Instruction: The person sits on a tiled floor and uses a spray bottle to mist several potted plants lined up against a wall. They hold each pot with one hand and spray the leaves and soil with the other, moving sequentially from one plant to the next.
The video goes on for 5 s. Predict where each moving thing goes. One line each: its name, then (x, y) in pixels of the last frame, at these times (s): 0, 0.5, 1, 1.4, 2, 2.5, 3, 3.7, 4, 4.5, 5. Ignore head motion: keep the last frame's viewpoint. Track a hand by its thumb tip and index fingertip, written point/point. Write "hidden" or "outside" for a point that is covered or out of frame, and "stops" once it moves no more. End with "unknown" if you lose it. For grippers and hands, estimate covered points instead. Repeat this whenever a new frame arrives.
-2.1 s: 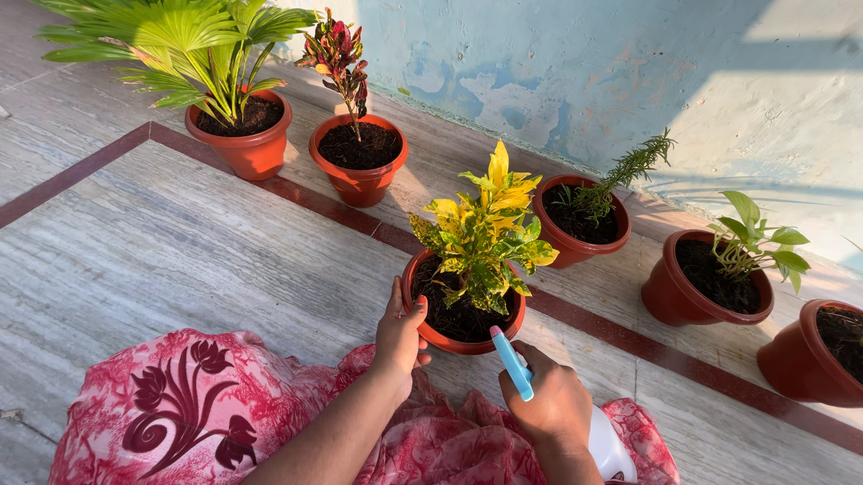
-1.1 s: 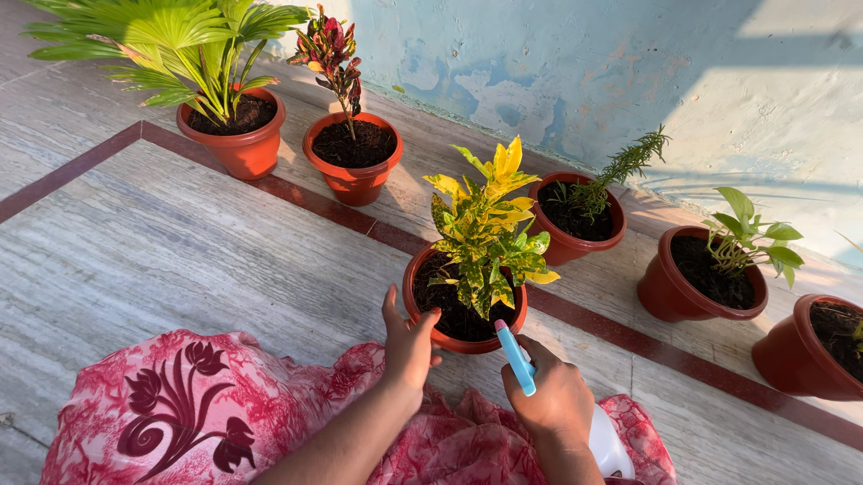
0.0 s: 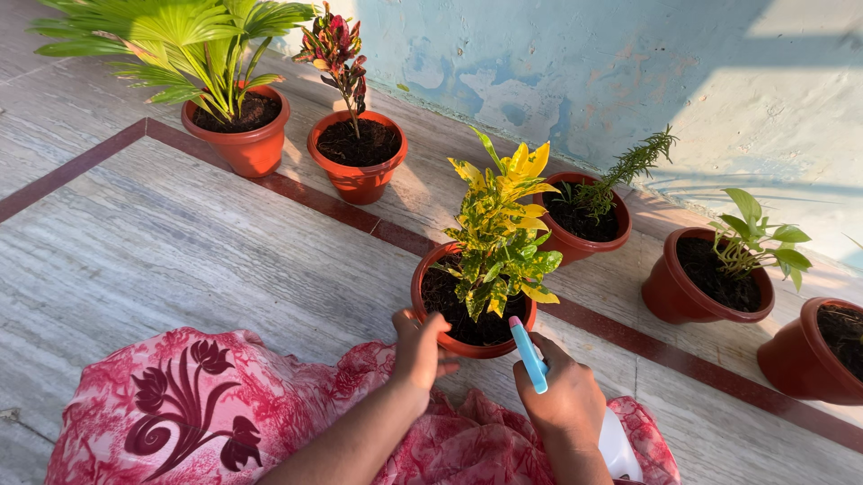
left hand: (445, 323)/(419, 313) (445, 324)/(436, 312) (460, 340)/(438, 330) (448, 324)/(436, 315) (413, 289)/(410, 286) (426, 293)/(405, 287) (443, 325)/(419, 316) (436, 306)/(422, 291) (469, 331)/(432, 321) (441, 319)/(423, 309) (445, 323)/(413, 308)

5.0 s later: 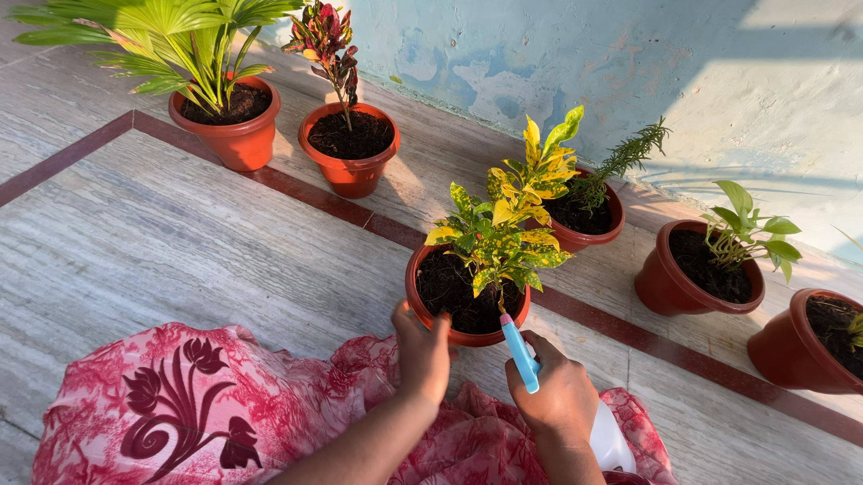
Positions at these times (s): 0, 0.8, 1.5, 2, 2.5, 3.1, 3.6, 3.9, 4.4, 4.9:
white spray bottle with blue head: (531, 379) (531, 382) (533, 382) (534, 382) (536, 382) (536, 383) (536, 380) (537, 378) (541, 373) (584, 386)
left hand: (441, 319)/(408, 305) (438, 307)/(430, 278) (441, 314)/(426, 288) (448, 322)/(424, 297) (435, 304)/(426, 283) (434, 301)/(424, 279) (433, 301)/(424, 279) (433, 301)/(425, 279) stops
right hand: (515, 364)/(523, 337) (517, 368)/(524, 335) (519, 368)/(526, 336) (518, 367)/(528, 336) (520, 368)/(527, 337) (519, 376)/(515, 352) (518, 373)/(518, 345) (520, 371)/(522, 344) (525, 367)/(528, 338) (553, 364)/(553, 334)

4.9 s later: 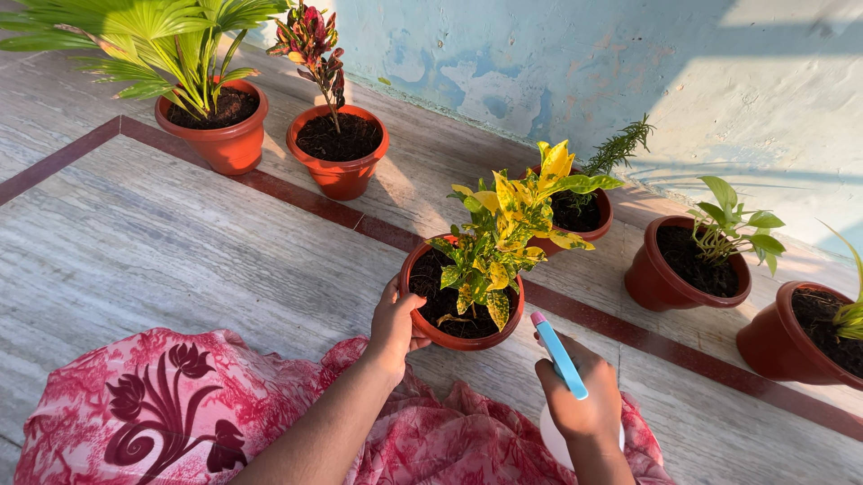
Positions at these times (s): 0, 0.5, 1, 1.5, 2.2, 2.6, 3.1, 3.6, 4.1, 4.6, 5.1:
white spray bottle with blue head: (574, 384) (559, 389) (553, 388) (540, 384) (542, 374) (546, 369) (543, 387) (546, 396) (538, 381) (549, 385) (545, 388)
left hand: (420, 300)/(410, 277) (429, 294)/(372, 252) (479, 326)/(487, 320) (475, 327)/(486, 322) (463, 330)/(466, 323) (461, 328)/(464, 321) (468, 327)/(471, 318) (471, 321)/(483, 292) (460, 328)/(482, 275) (450, 307)/(443, 266) (448, 308)/(427, 248)
right hand: (544, 363)/(543, 333) (528, 366)/(526, 340) (524, 366)/(528, 329) (512, 364)/(518, 330) (518, 357)/(521, 327) (524, 352)/(529, 323) (520, 365)/(524, 332) (518, 365)/(522, 330) (512, 365)/(512, 317) (523, 368)/(521, 318) (518, 372)/(513, 328)

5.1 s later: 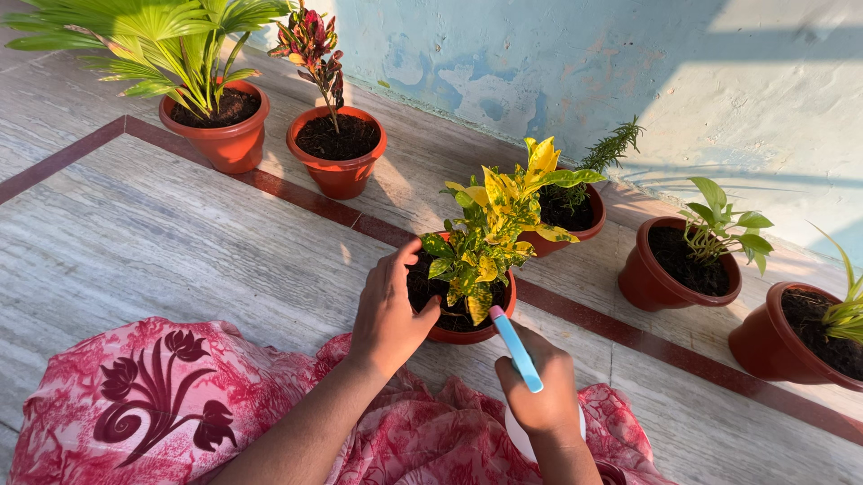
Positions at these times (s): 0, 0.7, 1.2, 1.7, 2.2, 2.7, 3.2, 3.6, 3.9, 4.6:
white spray bottle with blue head: (531, 379) (513, 377) (500, 375) (509, 372) (525, 375) (553, 379) (547, 377) (542, 380) stops
left hand: (437, 300)/(416, 241) (436, 287)/(422, 266) (434, 292)/(426, 273) (435, 293)/(429, 274) (438, 294)/(431, 266) (414, 292)/(378, 271) (435, 321)/(407, 302) (414, 307)/(413, 278) (412, 299)/(406, 266) (415, 307)/(389, 278)
right hand: (505, 363)/(501, 320) (494, 362)/(495, 322) (486, 357)/(489, 323) (495, 353)/(498, 318) (507, 355)/(509, 321) (530, 359)/(529, 325) (525, 359)/(522, 326) (520, 359)/(514, 324) stops

